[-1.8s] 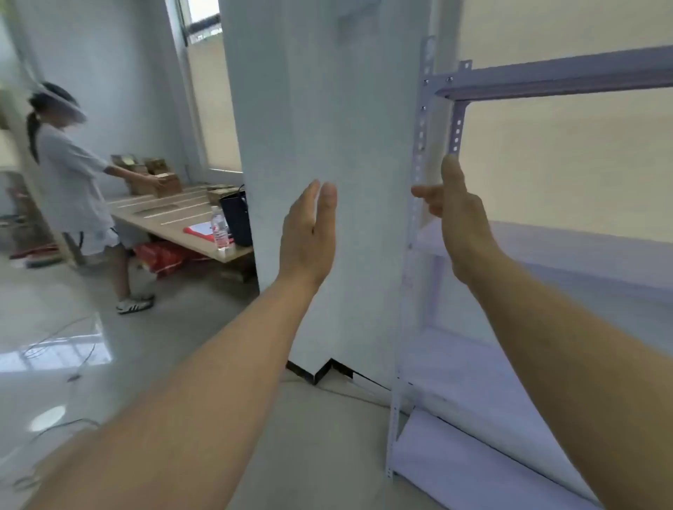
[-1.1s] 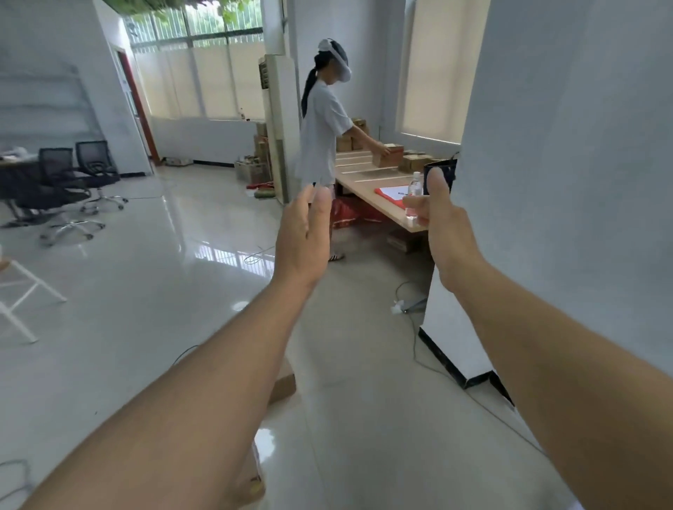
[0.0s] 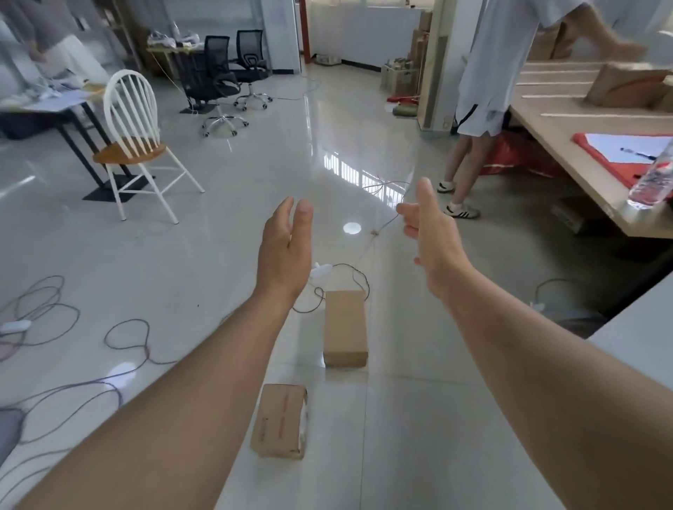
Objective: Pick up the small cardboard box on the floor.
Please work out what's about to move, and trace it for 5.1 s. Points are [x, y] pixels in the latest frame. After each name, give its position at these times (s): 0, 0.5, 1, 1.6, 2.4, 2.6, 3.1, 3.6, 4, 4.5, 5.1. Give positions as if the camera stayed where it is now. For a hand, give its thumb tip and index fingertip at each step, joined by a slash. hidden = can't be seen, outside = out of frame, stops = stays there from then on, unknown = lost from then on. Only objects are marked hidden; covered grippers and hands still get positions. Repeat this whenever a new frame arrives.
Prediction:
small cardboard box with striped tape: [280, 421] [280, 421] [280, 421] [280, 421] [280, 421] [286, 421] [286, 422] [276, 420] [276, 429] [278, 435] [287, 435]
left hand: [301, 201]/[290, 193] [312, 212]/[300, 209] [260, 270]/[256, 268] [246, 352]/[243, 348] [266, 402]/[272, 406] [263, 405]/[267, 409] [265, 405]/[267, 415] [273, 408]/[259, 417] [245, 422]/[247, 417] [248, 423]/[239, 424] [252, 433]/[254, 440]
right hand: [419, 180]/[389, 204] [392, 203]/[375, 221] [313, 261]/[307, 278] [291, 340]/[295, 349] [296, 395]/[293, 404] [294, 401]/[292, 409] [294, 413]/[295, 413] [286, 414]/[286, 407] [285, 423]/[288, 426] [287, 420]/[289, 415] [295, 412]/[310, 403]

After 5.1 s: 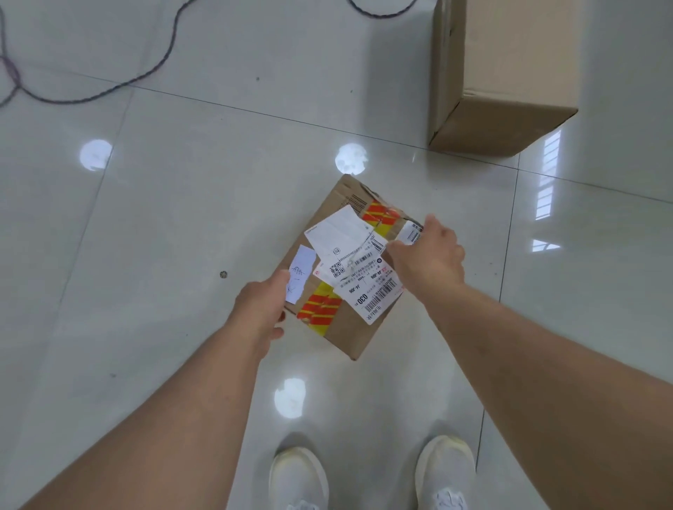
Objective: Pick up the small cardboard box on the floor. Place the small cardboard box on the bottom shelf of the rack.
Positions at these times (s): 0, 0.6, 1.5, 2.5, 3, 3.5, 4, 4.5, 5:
small cardboard box with striped tape: [347, 267] [345, 243] hidden hidden hidden hidden hidden hidden hidden
left hand: [287, 275]/[292, 286] [293, 277]/[292, 254] unknown
right hand: [396, 239]/[429, 219] [402, 257]/[411, 253] outside unknown

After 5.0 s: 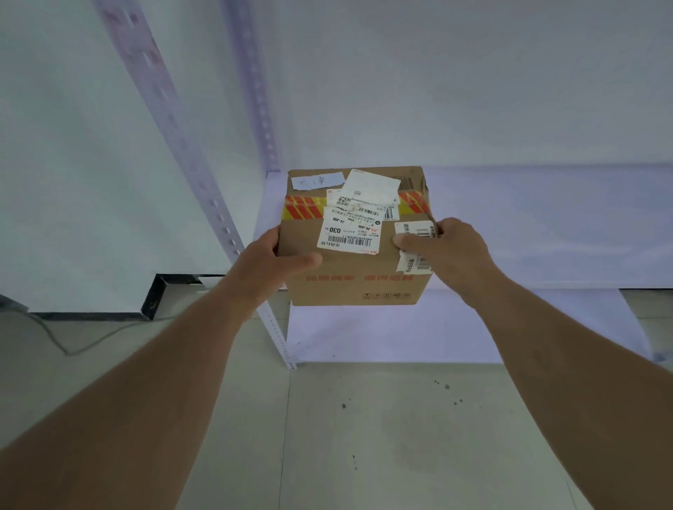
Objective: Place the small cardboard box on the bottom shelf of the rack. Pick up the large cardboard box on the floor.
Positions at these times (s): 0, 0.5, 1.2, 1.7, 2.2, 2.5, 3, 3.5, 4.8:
small cardboard box with striped tape: [356, 236] [353, 217] [352, 195] [356, 200] [356, 200] [356, 200] hidden hidden hidden
left hand: [321, 256]/[313, 231] [314, 241]/[295, 212] [319, 212]/[299, 182] [322, 217]/[279, 178] [230, 356]/[177, 328] outside unknown
right hand: [396, 235]/[407, 241] [392, 245]/[409, 224] [390, 216]/[405, 197] [399, 217]/[437, 179] [302, 322]/[333, 293] outside/[100, 447] unknown

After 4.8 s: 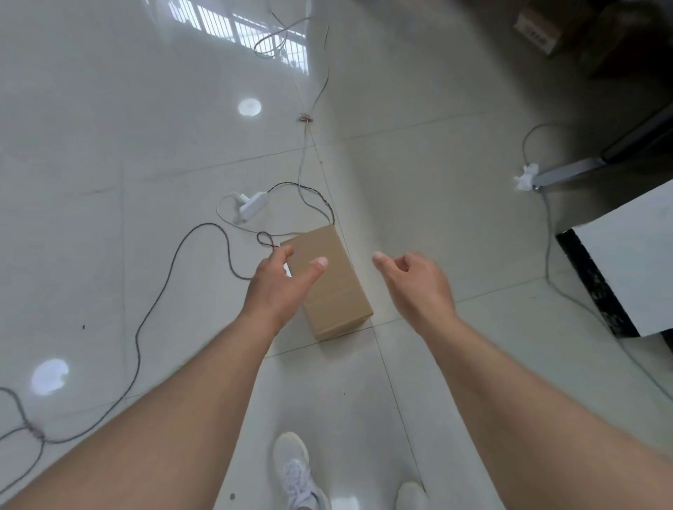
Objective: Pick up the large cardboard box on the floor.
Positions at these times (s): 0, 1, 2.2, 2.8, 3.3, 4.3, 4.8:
large brown cardboard box: [328, 282] [328, 282] [304, 287] [299, 289] [290, 293] [295, 302] [292, 304]
left hand: [322, 254]/[294, 239] [308, 266]/[283, 261] [277, 277]/[282, 274] [279, 280]/[269, 270] [278, 280]/[271, 287] [273, 289]/[258, 285] [253, 312]/[250, 321]
right hand: [378, 249]/[387, 273] [335, 266]/[359, 258] [319, 289]/[323, 293] [316, 281]/[316, 283] [313, 288]/[312, 282] [316, 302]/[326, 305] [327, 282]/[343, 265]

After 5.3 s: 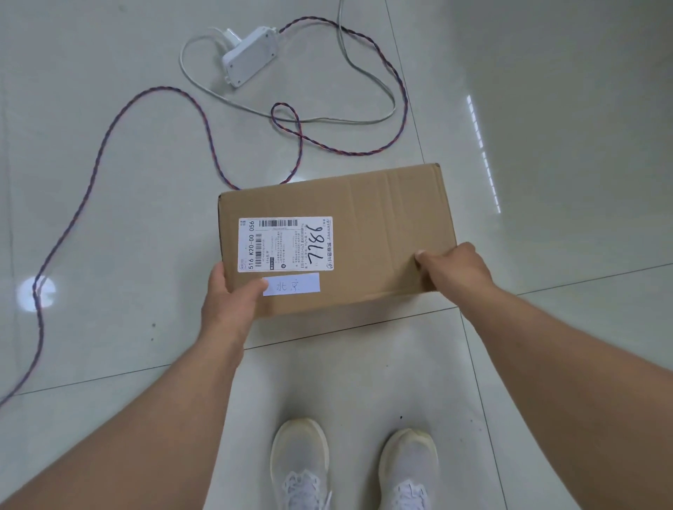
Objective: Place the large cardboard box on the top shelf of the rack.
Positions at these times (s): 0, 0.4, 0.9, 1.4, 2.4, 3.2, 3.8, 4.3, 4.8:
large brown cardboard box: [339, 240] [361, 189] hidden hidden hidden hidden hidden hidden hidden
left hand: [264, 282]/[245, 257] [264, 273]/[229, 219] unknown
right hand: [421, 249]/[448, 255] [452, 262]/[482, 214] unknown

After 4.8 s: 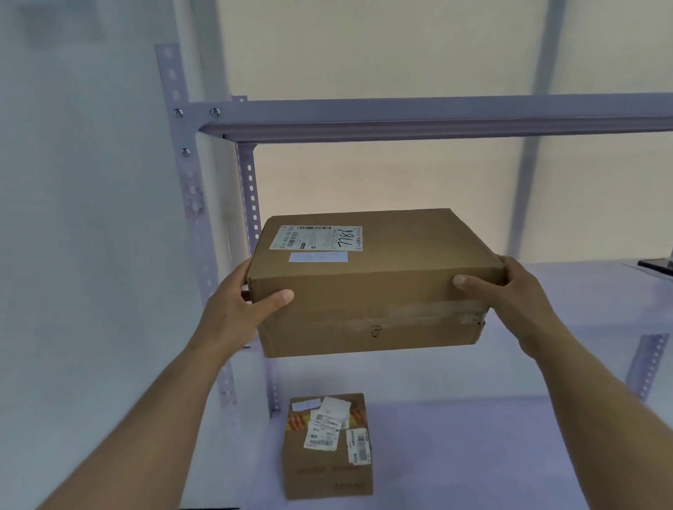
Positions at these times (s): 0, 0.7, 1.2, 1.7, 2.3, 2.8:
large brown cardboard box: [373, 282] [359, 282] [356, 272] stops
left hand: [290, 285]/[267, 250] [296, 298]/[272, 260] [300, 299]/[276, 273] [297, 298]/[273, 277] [290, 282]/[262, 263] [309, 254]/[285, 245]
right hand: [458, 274]/[475, 252] [426, 293]/[436, 266] [415, 305]/[422, 286] [411, 301]/[421, 284] [415, 287]/[459, 259] [430, 246]/[448, 277]

